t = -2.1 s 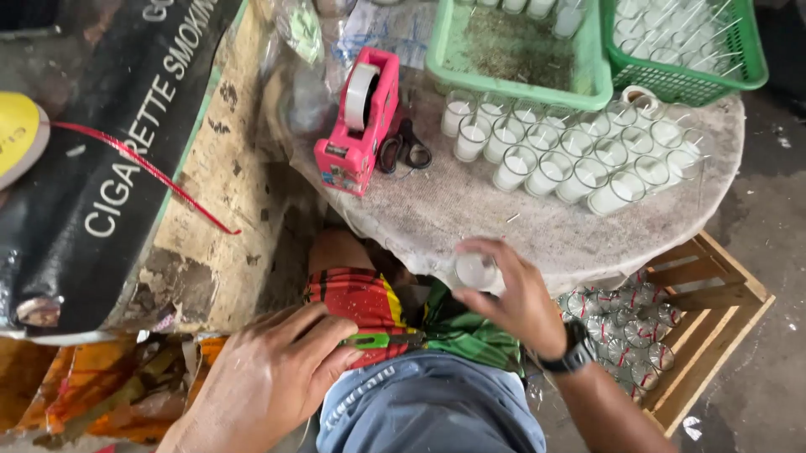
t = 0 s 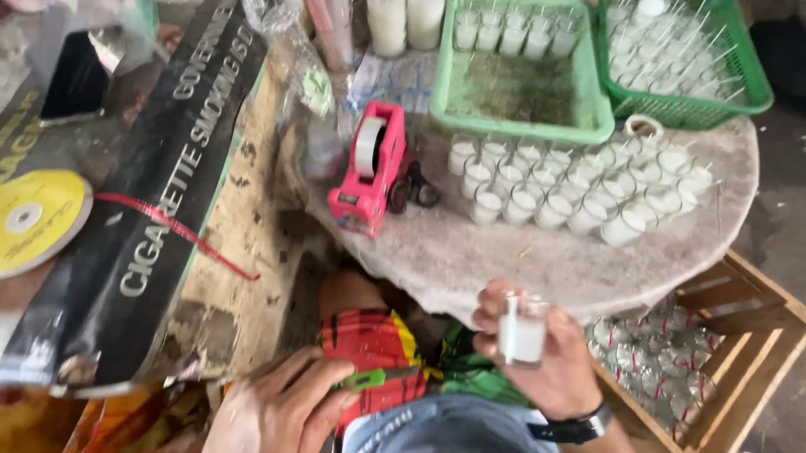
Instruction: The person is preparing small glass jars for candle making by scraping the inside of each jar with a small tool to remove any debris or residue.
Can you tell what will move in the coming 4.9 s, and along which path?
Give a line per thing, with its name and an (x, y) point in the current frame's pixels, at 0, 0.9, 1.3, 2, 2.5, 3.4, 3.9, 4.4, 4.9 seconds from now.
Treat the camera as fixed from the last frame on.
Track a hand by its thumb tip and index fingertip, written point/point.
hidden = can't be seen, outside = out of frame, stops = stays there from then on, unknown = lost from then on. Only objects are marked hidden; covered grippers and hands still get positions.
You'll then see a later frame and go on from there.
green utility knife: (370, 377) (442, 375) (465, 432) (446, 419) (466, 426) (443, 412) (441, 411) (442, 412) (436, 423)
small glass candle jar: (521, 331) (493, 401) (485, 402) (492, 393) (493, 414) (509, 413) (503, 413) (498, 414) (492, 411)
left hand: (355, 385)/(351, 370) (438, 398)/(420, 388) (452, 433)/(433, 420) (433, 427)/(421, 408) (451, 437)/(443, 409) (436, 432)/(415, 402) (436, 432)/(411, 410) (430, 433)/(405, 427) (427, 433)/(401, 444)
right hand: (550, 312)/(496, 288) (523, 366)/(465, 366) (513, 370)/(460, 367) (499, 425)/(489, 351) (522, 444)/(477, 362) (493, 417)/(495, 377) (504, 404)/(491, 381) (473, 419)/(487, 385) (471, 410)/(486, 383)

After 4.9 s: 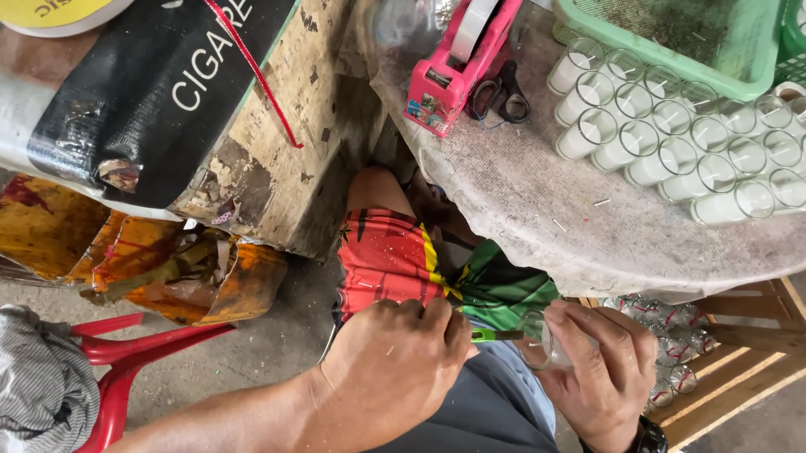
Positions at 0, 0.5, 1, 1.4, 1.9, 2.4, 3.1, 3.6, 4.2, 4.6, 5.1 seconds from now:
green utility knife: (484, 335) (487, 319) (491, 318) (491, 326) (489, 330) (488, 342) (485, 334) (459, 297) (495, 334) (485, 326) (460, 322)
small glass candle jar: (547, 340) (546, 335) (540, 336) (535, 338) (530, 340) (528, 339) (526, 339) (550, 330) (527, 344) (511, 344) (535, 326)
left hand: (472, 341)/(441, 343) (471, 330)/(443, 325) (453, 334)/(449, 329) (450, 334)/(450, 329) (454, 334)/(451, 342) (451, 343)/(450, 349) (452, 338)/(445, 342) (454, 318)/(422, 306) (457, 339)/(458, 326) (447, 339)/(446, 331) (422, 339)/(424, 321)
right hand: (522, 333)/(554, 311) (520, 335)/(555, 308) (513, 339)/(547, 308) (509, 343)/(539, 307) (502, 345)/(535, 308) (502, 346)/(526, 306) (501, 348)/(526, 307) (535, 360)/(544, 292) (533, 377)/(524, 314) (512, 377)/(515, 317) (510, 356)/(544, 302)

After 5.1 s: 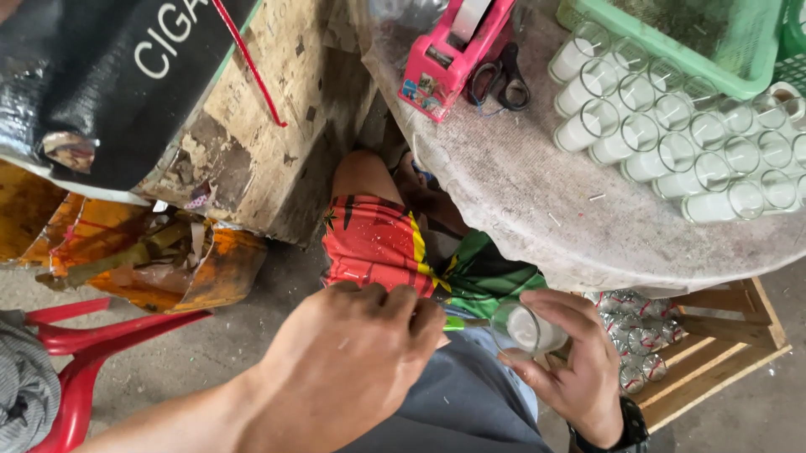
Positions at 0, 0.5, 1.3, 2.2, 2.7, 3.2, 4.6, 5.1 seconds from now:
green utility knife: (453, 323) (387, 316) (441, 306) (457, 313) (455, 314) (442, 311) hidden hidden
small glass candle jar: (529, 327) (507, 357) (492, 333) (509, 351) (509, 353) (556, 199) (548, 47) (548, 47)
left hand: (413, 341)/(416, 321) (378, 311)/(336, 313) (419, 324)/(401, 321) (441, 312)/(418, 327) (430, 323)/(422, 315) (431, 310)/(421, 284) unknown
right hand: (502, 357)/(540, 303) (470, 359)/(521, 323) (466, 349)/(502, 304) (488, 382)/(525, 316) (487, 374)/(515, 311) (537, 214)/(565, 201) outside outside

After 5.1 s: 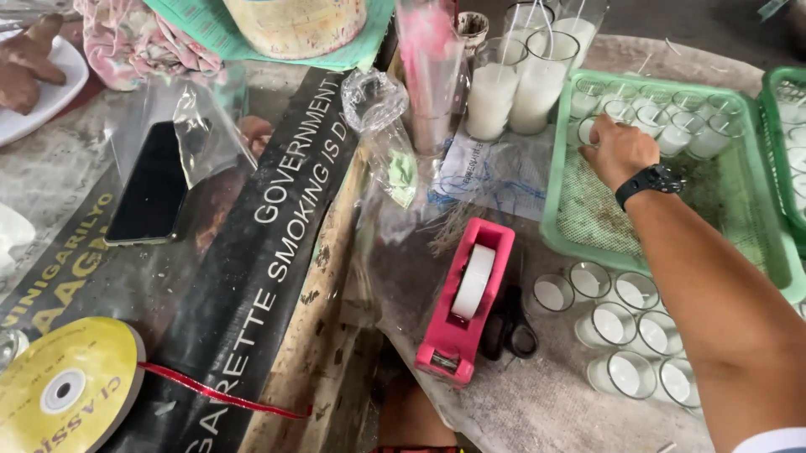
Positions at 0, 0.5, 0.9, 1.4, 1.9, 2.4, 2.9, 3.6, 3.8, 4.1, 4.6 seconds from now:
small glass candle jar: (593, 132) (707, 302) outside outside outside outside outside outside outside outside outside
right hand: (581, 147)/(598, 144) (748, 328)/(764, 338) outside outside outside outside outside outside outside outside outside

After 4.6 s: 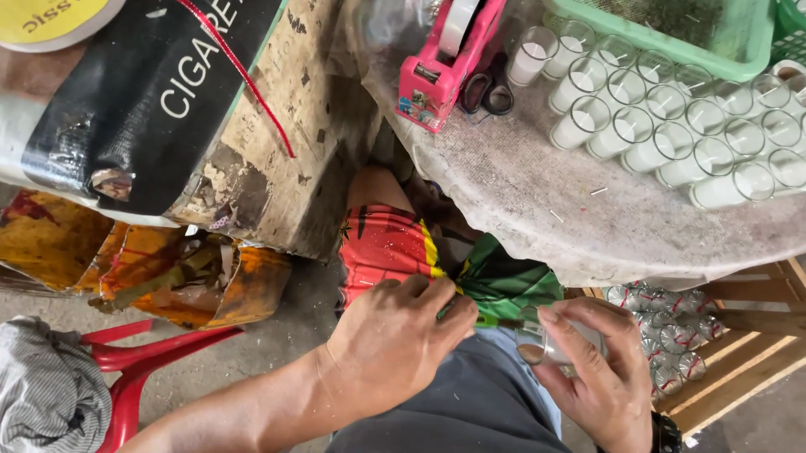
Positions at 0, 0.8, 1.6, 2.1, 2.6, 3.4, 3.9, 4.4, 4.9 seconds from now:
green utility knife: (485, 322) (495, 327) (484, 331) (479, 334) (478, 347) (426, 292) (427, 297) (456, 326) (482, 348)
small glass candle jar: (549, 340) (538, 336) (531, 344) (525, 349) (533, 342) (549, 348) (519, 318) (541, 359) (522, 355)
left hand: (469, 326)/(453, 319) (454, 324)/(453, 324) (452, 336)/(446, 336) (444, 337)/(439, 345) (448, 348)/(452, 332) (420, 300)/(389, 293) (424, 300)/(401, 300) (442, 332)/(433, 312) (463, 340)/(448, 335)
right hand: (531, 350)/(548, 313) (515, 353)/(536, 309) (509, 364)/(520, 316) (506, 372)/(514, 318) (536, 369)/(521, 313) (570, 327)/(541, 317) (539, 289)/(509, 295) (513, 371)/(572, 320) (499, 355)/(544, 313)

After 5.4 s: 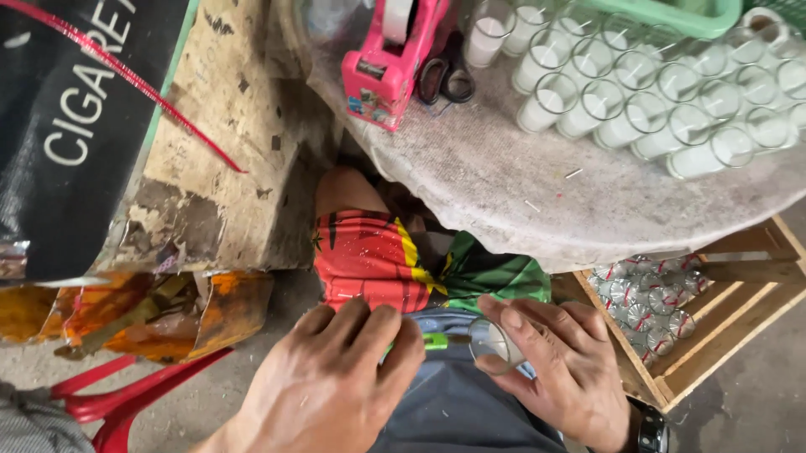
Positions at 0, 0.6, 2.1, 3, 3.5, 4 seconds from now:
green utility knife: (433, 341) (453, 370) hidden hidden (468, 352) (498, 361)
small glass candle jar: (500, 342) (499, 351) (493, 68) stops
small glass candle jar: hidden hidden outside outside (611, 364) (538, 356)
left hand: (398, 351)/(401, 330) (417, 382)/(415, 364) unknown
right hand: (478, 355)/(507, 312) (481, 362)/(503, 321) outside outside (623, 342)/(555, 313) (565, 309)/(493, 303)

